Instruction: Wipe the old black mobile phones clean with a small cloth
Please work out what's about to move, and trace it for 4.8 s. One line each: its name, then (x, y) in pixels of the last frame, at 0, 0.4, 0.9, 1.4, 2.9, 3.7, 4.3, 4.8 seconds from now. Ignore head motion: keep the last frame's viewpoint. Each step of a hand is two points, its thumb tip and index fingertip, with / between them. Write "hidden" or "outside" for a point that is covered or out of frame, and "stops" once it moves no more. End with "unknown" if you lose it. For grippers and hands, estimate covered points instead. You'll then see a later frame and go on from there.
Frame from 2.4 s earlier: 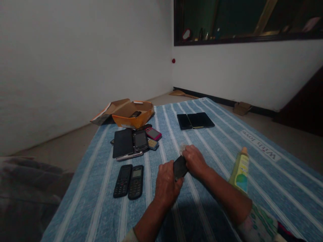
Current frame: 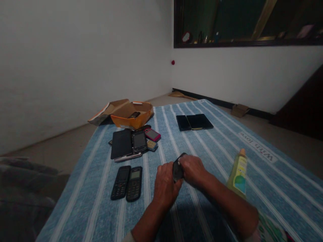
small pale gray cloth: (180, 162) (179, 165) (178, 158) (182, 155) (185, 165) (186, 162) stops
left hand: (177, 177)/(177, 166) (176, 177)/(176, 164) (177, 177)/(175, 162) (177, 177)/(173, 160) (177, 175)/(174, 160) (177, 177)/(173, 161) (177, 177)/(176, 162) (184, 175)/(177, 160)
right hand: (184, 162)/(182, 162) (182, 162)/(181, 162) (180, 160)/(179, 160) (184, 157)/(184, 158) (185, 175)/(175, 173) (184, 169)/(178, 170) (194, 151)/(194, 149) (193, 152)/(192, 149)

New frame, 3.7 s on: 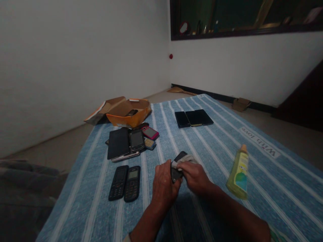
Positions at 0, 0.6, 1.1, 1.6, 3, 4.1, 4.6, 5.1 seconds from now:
black touchscreen phone: (178, 165) (177, 167) (175, 171) (180, 155) (178, 168) stops
small pale gray cloth: (185, 161) (189, 161) (187, 162) (183, 177) (182, 154) (180, 167) (179, 159) (185, 154)
left hand: (176, 176)/(172, 160) (176, 177)/(174, 162) (182, 175)/(175, 160) (178, 171)/(179, 170) (181, 179)/(173, 165) (177, 181)/(175, 173) stops
right hand: (183, 168)/(176, 169) (193, 150)/(193, 147) (191, 151)/(190, 148) (185, 159)/(181, 161) (185, 153)/(184, 156) (182, 176)/(181, 172) (182, 162)/(180, 162) (185, 158)/(184, 160)

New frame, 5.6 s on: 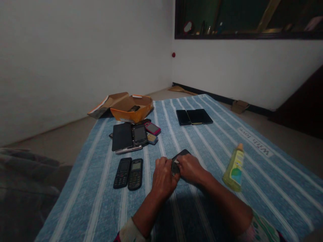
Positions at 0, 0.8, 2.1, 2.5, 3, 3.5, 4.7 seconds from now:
small pale gray cloth: (177, 161) (175, 163) (176, 157) (186, 149) (177, 167) (173, 161) hidden
right hand: (180, 164)/(179, 166) (178, 160)/(178, 162) (177, 161)/(177, 161) (186, 153)/(186, 154) (180, 165)/(179, 167) (175, 164)/(174, 164) (174, 159)/(174, 160)

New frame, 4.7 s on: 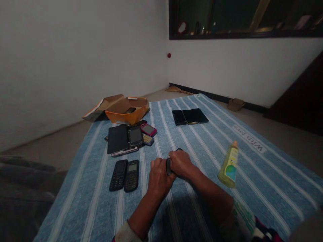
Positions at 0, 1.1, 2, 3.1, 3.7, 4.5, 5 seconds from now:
black touchscreen phone: (171, 163) (173, 163) (176, 161) (181, 159) stops
small pale gray cloth: hidden (185, 163) (191, 160) (192, 166) (192, 167) stops
left hand: (172, 171)/(170, 165) (173, 172)/(170, 165) (173, 172)/(171, 163) (179, 171)/(174, 160) (180, 171)/(175, 160) (181, 173)/(175, 160) (181, 173)/(177, 162)
right hand: (170, 159)/(170, 160) (180, 151)/(180, 157) (187, 152)/(190, 160) (181, 152)/(186, 148) (184, 153)/(186, 151) (184, 152)/(187, 152) (181, 150)/(189, 154)

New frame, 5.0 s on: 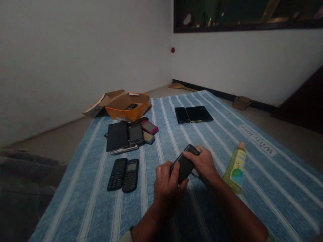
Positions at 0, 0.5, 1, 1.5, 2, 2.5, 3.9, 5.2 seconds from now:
black touchscreen phone: (185, 163) (185, 163) (185, 163) (184, 163) (185, 163) (181, 162) (175, 151) (174, 152)
small pale gray cloth: (195, 173) (196, 170) (197, 170) (195, 171) (199, 170) (202, 164) (187, 156) (187, 161)
left hand: (183, 176)/(178, 164) (182, 175)/(177, 162) (181, 174)/(177, 162) (182, 174)/(177, 162) (182, 176)/(177, 163) (179, 174)/(173, 161) (175, 158)/(168, 147) (173, 159)/(165, 147)
right hand: (183, 151)/(191, 156) (188, 156)/(189, 153) (192, 161)/(189, 153) (187, 156)/(188, 153) (195, 163)/(189, 154) (196, 158)/(197, 155) (181, 141)/(182, 142) (179, 140)/(179, 144)

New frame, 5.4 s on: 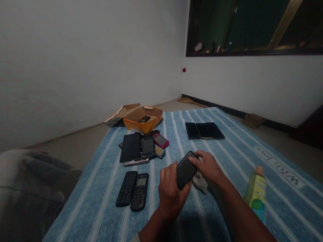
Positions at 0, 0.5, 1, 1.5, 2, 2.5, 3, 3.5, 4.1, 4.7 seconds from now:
left hand: (186, 177)/(179, 163) (187, 178)/(178, 163) (188, 178)/(178, 163) (188, 178)/(178, 163) (185, 176)/(179, 165) (184, 174)/(184, 176) (189, 180)/(184, 181) (190, 180)/(185, 182) (190, 179)/(183, 184) (189, 179)/(183, 184)
right hand: (190, 157)/(191, 160) (193, 157)/(191, 161) (193, 161)/(189, 158) (190, 161)/(189, 159) (194, 157)/(192, 157) (194, 157)/(193, 157) (192, 159)/(190, 158) (192, 160)/(191, 159) (191, 160)/(190, 159) (192, 169)/(189, 158)

